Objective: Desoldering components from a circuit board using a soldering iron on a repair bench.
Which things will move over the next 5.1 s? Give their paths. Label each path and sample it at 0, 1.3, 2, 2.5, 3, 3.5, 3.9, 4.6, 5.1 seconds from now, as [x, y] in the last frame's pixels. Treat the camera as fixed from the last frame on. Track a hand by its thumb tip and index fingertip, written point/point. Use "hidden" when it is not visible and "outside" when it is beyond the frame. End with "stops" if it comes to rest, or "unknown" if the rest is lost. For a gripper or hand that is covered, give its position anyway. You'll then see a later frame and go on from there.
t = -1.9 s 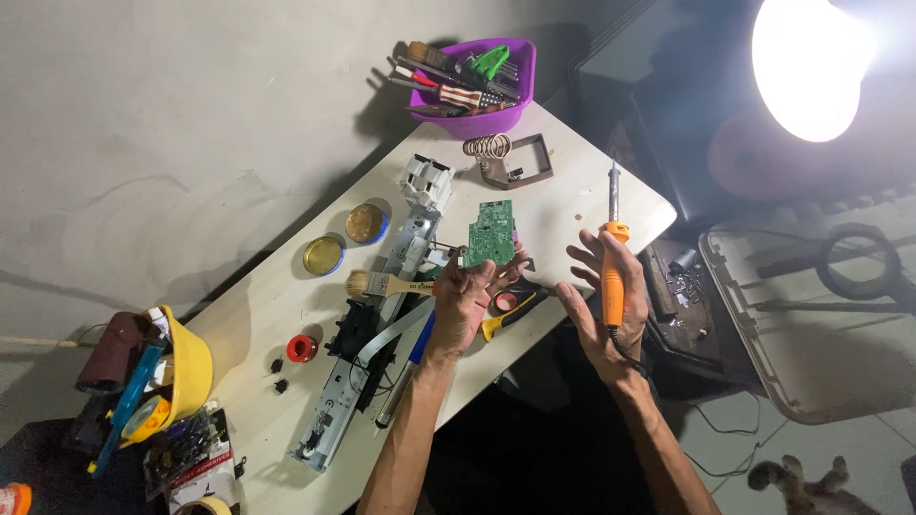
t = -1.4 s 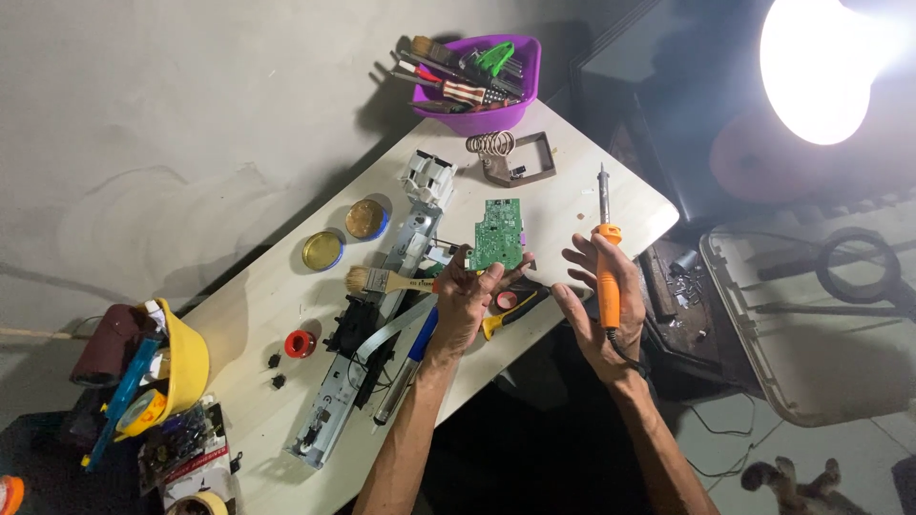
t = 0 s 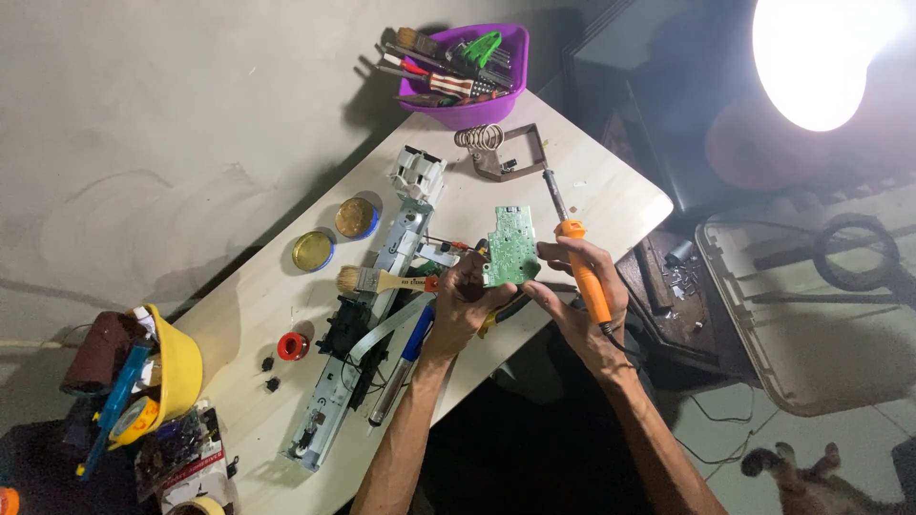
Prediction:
green circuit board: [511, 248] [510, 247] [509, 244] [510, 249] [509, 262] [511, 265] [510, 264] [532, 279] [523, 268]
orange-handled soldering iron: [577, 252] [575, 252] [606, 283] [632, 309] [609, 344] [600, 352] [605, 350] [627, 347] [623, 347]
left hand: [528, 289]/[505, 274] [502, 291]/[480, 286] [513, 280]/[493, 277] [516, 282]/[494, 288] [515, 298]/[490, 297] [518, 298]/[490, 300] [516, 297]/[489, 300] [540, 310]/[510, 317] [534, 300]/[504, 303]
right hand: [524, 285]/[561, 235] [521, 286]/[558, 236] [592, 291]/[615, 251] [631, 324]/[647, 306] [605, 345]/[616, 336] [589, 348]/[605, 341] [594, 341]/[606, 339] [619, 341]/[638, 336] [618, 342]/[629, 338]

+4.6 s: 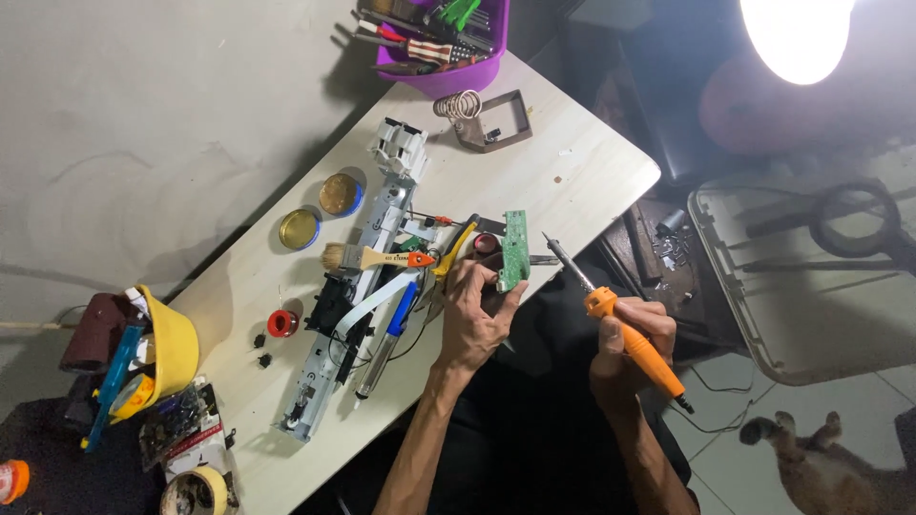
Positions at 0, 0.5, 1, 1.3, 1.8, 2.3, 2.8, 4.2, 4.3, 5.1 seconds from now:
orange-handled soldering iron: [613, 318] [608, 317] [625, 318] [624, 300] [604, 290] [559, 238] [560, 234] [555, 228] stops
left hand: [523, 282]/[493, 289] [518, 272]/[489, 276] [509, 275]/[481, 275] [521, 275]/[488, 278] [515, 272]/[486, 277] [507, 303]/[473, 307] [512, 310]/[485, 299] [509, 298]/[486, 270] [510, 297]/[488, 271] [509, 290]/[488, 266]
right hand: [604, 312]/[623, 307] [603, 312]/[615, 308] [622, 315]/[635, 304] [606, 303]/[632, 281] [566, 297]/[590, 267] [505, 314]/[535, 229] [511, 312]/[539, 229] [512, 307]/[533, 220] stops

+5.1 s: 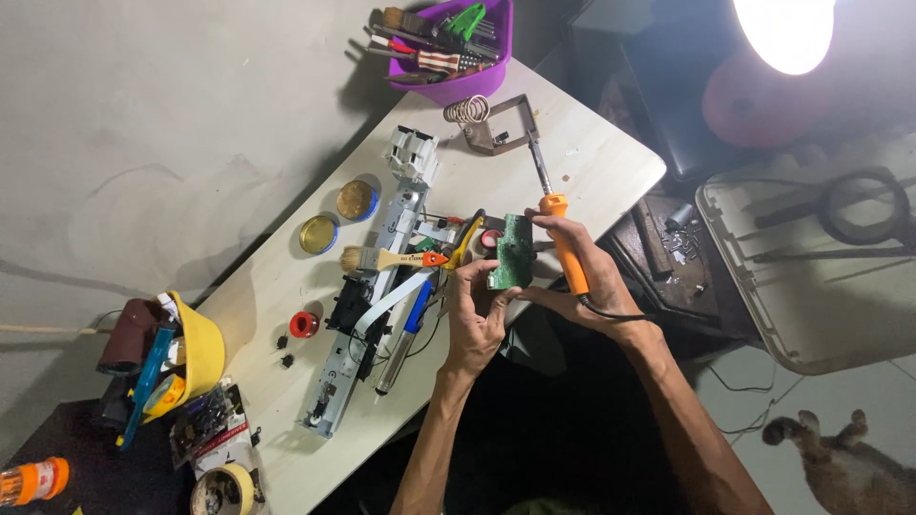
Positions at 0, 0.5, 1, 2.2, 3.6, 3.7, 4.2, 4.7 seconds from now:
orange-handled soldering iron: [557, 222] [620, 301] [609, 333] [598, 332] [584, 344] stops
right hand: [518, 297]/[535, 214] [607, 314]/[629, 278] [599, 337]/[612, 321] [589, 334]/[602, 329] [569, 346]/[581, 342] [569, 346]/[583, 340] [574, 344]/[588, 336] [577, 344]/[590, 338]

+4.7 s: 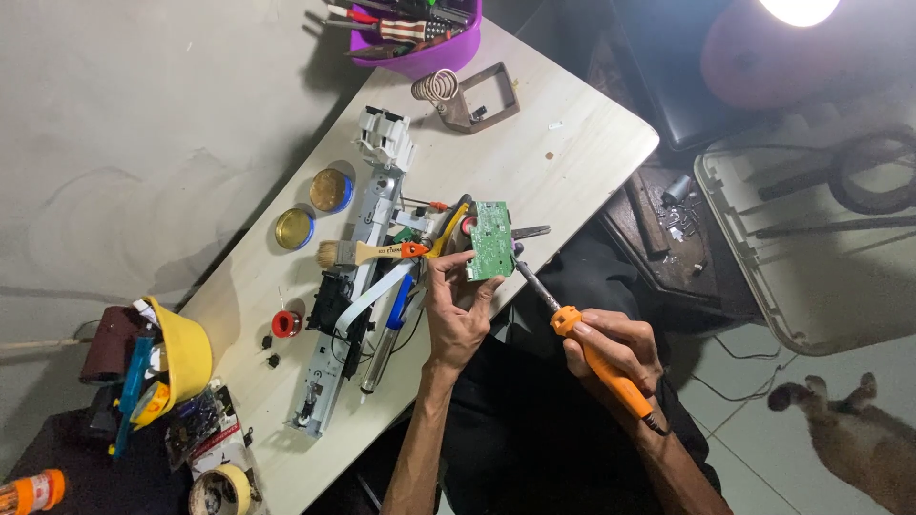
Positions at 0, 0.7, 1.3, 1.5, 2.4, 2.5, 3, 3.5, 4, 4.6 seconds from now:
orange-handled soldering iron: [580, 335] [578, 335] [581, 334] [582, 331] [601, 309] [608, 299] [610, 301] [609, 301] [608, 303] [604, 306]
right hand: [566, 339]/[578, 332] [561, 337]/[577, 331] [564, 334]/[580, 328] [570, 329]/[578, 331] [603, 299]/[610, 299] [612, 283]/[615, 292] [612, 292]/[619, 293] [607, 297]/[615, 292] [602, 307]/[609, 300] [597, 311]/[605, 299]

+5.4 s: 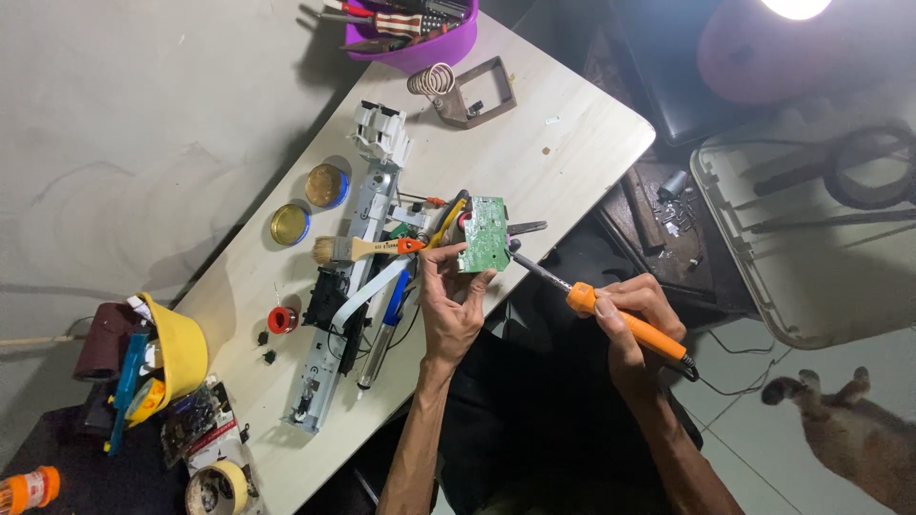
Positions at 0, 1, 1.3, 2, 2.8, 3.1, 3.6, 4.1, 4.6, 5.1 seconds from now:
right hand: [599, 303]/[601, 295] [601, 306]/[605, 295] [599, 301]/[603, 293] [599, 303]/[603, 295] [591, 302]/[596, 295] [591, 305]/[597, 298] [590, 304]/[595, 301] [578, 315]/[581, 321] [587, 320]/[594, 304] [587, 314]/[593, 305]

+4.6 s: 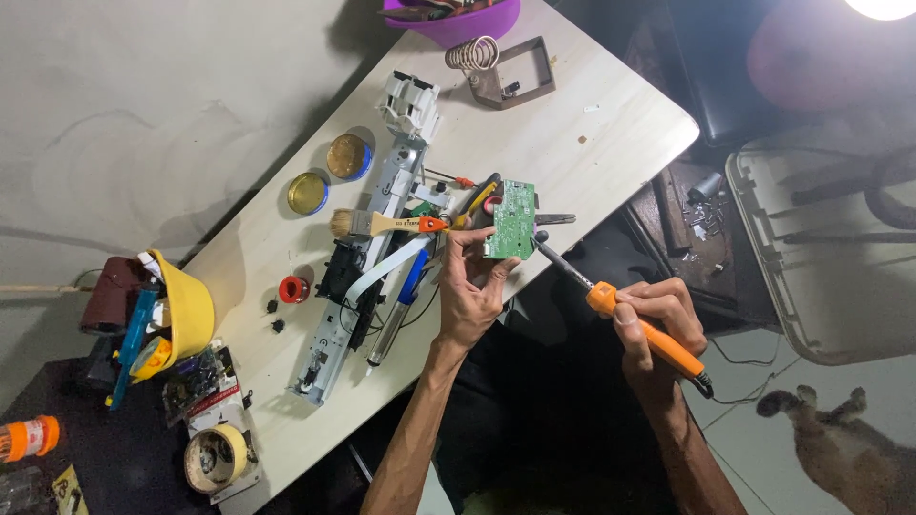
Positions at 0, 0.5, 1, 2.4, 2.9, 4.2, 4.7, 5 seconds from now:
right hand: [613, 316]/[620, 300] [614, 311]/[620, 302] [616, 309]/[621, 298] [602, 316]/[608, 311] [618, 301]/[622, 297] [600, 317]/[604, 312] [610, 303]/[617, 300] [612, 299]/[618, 296]

